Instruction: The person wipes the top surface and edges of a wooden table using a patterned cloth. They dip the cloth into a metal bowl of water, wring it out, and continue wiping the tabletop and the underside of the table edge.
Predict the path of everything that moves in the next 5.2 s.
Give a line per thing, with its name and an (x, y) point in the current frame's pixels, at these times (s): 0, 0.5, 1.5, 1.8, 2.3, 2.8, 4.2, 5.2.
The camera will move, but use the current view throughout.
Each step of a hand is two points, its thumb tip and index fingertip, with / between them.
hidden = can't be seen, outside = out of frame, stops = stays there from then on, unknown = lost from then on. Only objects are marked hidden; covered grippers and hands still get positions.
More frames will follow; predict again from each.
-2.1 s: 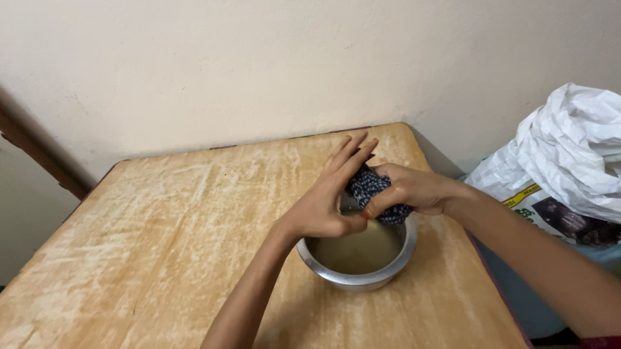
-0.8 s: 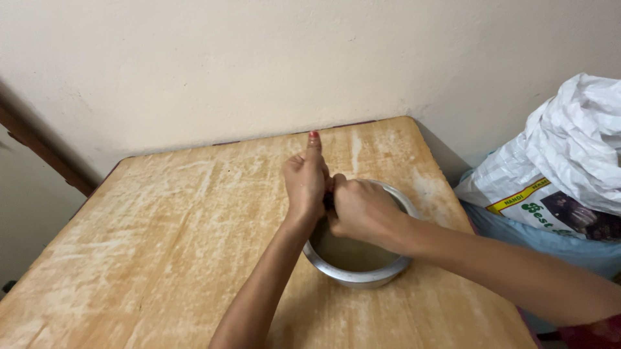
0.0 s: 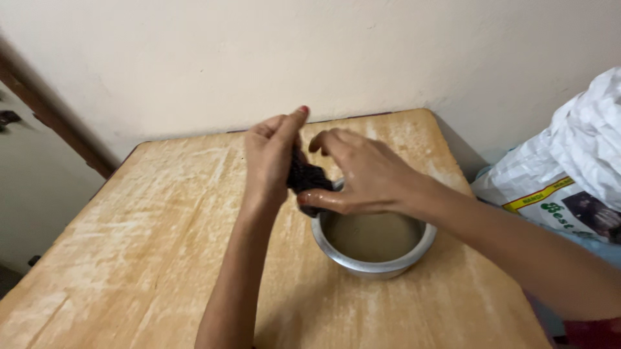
dark blue patterned cloth: (307, 180) (238, 214) (256, 225) (257, 231) (291, 204) (351, 165) (353, 215) (285, 242)
round metal bowl: (374, 227) (359, 216) (370, 139) stops
left hand: (301, 114)/(294, 148) (224, 161)/(224, 185) (248, 205)/(243, 196) (243, 207)/(238, 197) (236, 205)/(231, 200) (265, 214)/(259, 195) (269, 225)/(271, 225) (289, 235)/(278, 222)
right hand: (309, 201)/(321, 160) (370, 269)/(365, 257) (366, 171)/(368, 159) (297, 238)/(291, 199) (314, 214)/(310, 193) (344, 164)/(344, 163) (402, 178)/(399, 174) (271, 260)/(263, 221)

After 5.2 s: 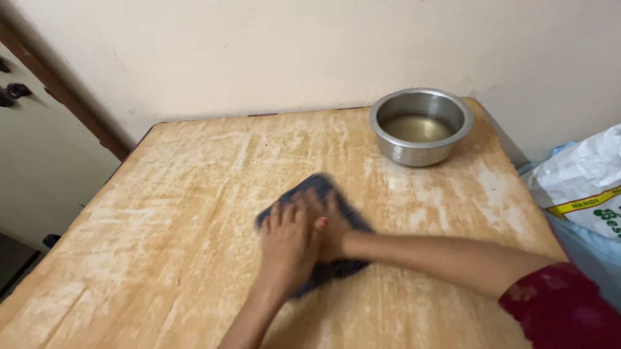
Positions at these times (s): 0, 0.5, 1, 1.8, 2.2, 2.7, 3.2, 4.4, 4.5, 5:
dark blue patterned cloth: (315, 233) (449, 256) (389, 271) (369, 256) (219, 292) (303, 299) (367, 199) (256, 154) (248, 151) (51, 320)
left hand: (323, 226)/(309, 211) (351, 263)/(342, 242) (353, 241)/(350, 226) (323, 253)/(327, 214) (178, 300)/(179, 278) (286, 325)/(278, 269) (139, 312)/(141, 277) (19, 325)/(17, 316) (19, 326)/(16, 319) outside
right hand: (298, 250)/(290, 208) (411, 276)/(385, 231) (353, 294)/(341, 243) (325, 269)/(323, 225) (181, 312)/(186, 269) (279, 328)/(257, 274) (353, 208)/(344, 188) unknown

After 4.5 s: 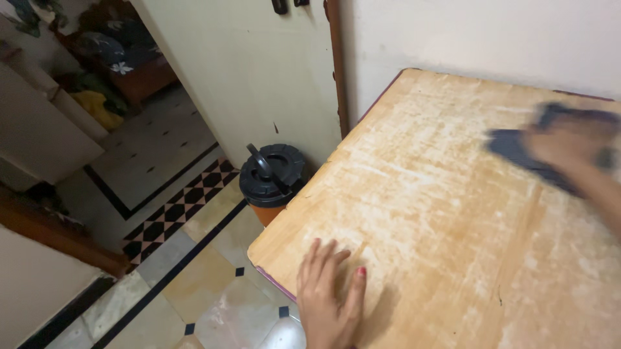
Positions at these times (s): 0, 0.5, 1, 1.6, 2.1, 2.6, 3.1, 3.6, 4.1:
dark blue patterned cloth: (555, 145) (357, 262) (440, 293) (405, 299) (398, 300) (539, 150) (473, 107) (396, 265) (604, 166)
left hand: (361, 271)/(346, 254) (316, 256)/(306, 232) (302, 284)/(322, 244) (319, 269)/(317, 247) (336, 263)/(332, 244) (382, 287)/(367, 248) (383, 291)/(364, 253) (353, 258)/(335, 229) (393, 285)/(357, 240)
right hand: (509, 140)/(542, 121) (329, 274)/(315, 234) (421, 339)/(383, 301) (369, 319)/(347, 277) (367, 315)/(341, 279) (502, 144)/(509, 128) (444, 103)/(479, 83) (366, 274)/(348, 231) (543, 156)/(567, 124)

